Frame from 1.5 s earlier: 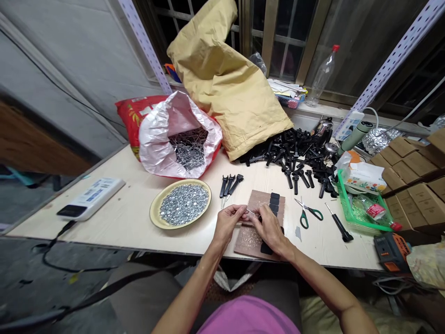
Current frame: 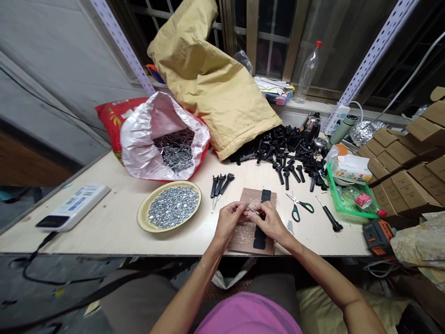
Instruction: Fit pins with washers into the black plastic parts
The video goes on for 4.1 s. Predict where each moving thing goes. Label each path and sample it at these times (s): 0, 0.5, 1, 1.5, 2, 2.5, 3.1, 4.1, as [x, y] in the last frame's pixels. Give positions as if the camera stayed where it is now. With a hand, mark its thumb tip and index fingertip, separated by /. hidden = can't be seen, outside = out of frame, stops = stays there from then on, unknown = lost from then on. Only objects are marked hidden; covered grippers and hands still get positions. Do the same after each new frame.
thin metal pin: [252, 212] [259, 213] [267, 201] [260, 231] [259, 228] hidden hidden hidden
black plastic part: hidden hidden hidden hidden hidden hidden [223, 192] [207, 188]
left hand: [250, 203]/[249, 207] [250, 206]/[253, 206] [249, 216]/[250, 206] [247, 217]/[249, 206] [246, 216]/[249, 206] [245, 215]/[249, 205] [193, 203]/[199, 199] [176, 186]/[182, 189]
right hand: [250, 211]/[251, 213] [262, 209]/[258, 209] [271, 206]/[269, 212] [266, 215]/[264, 223] [263, 227]/[263, 236] unknown

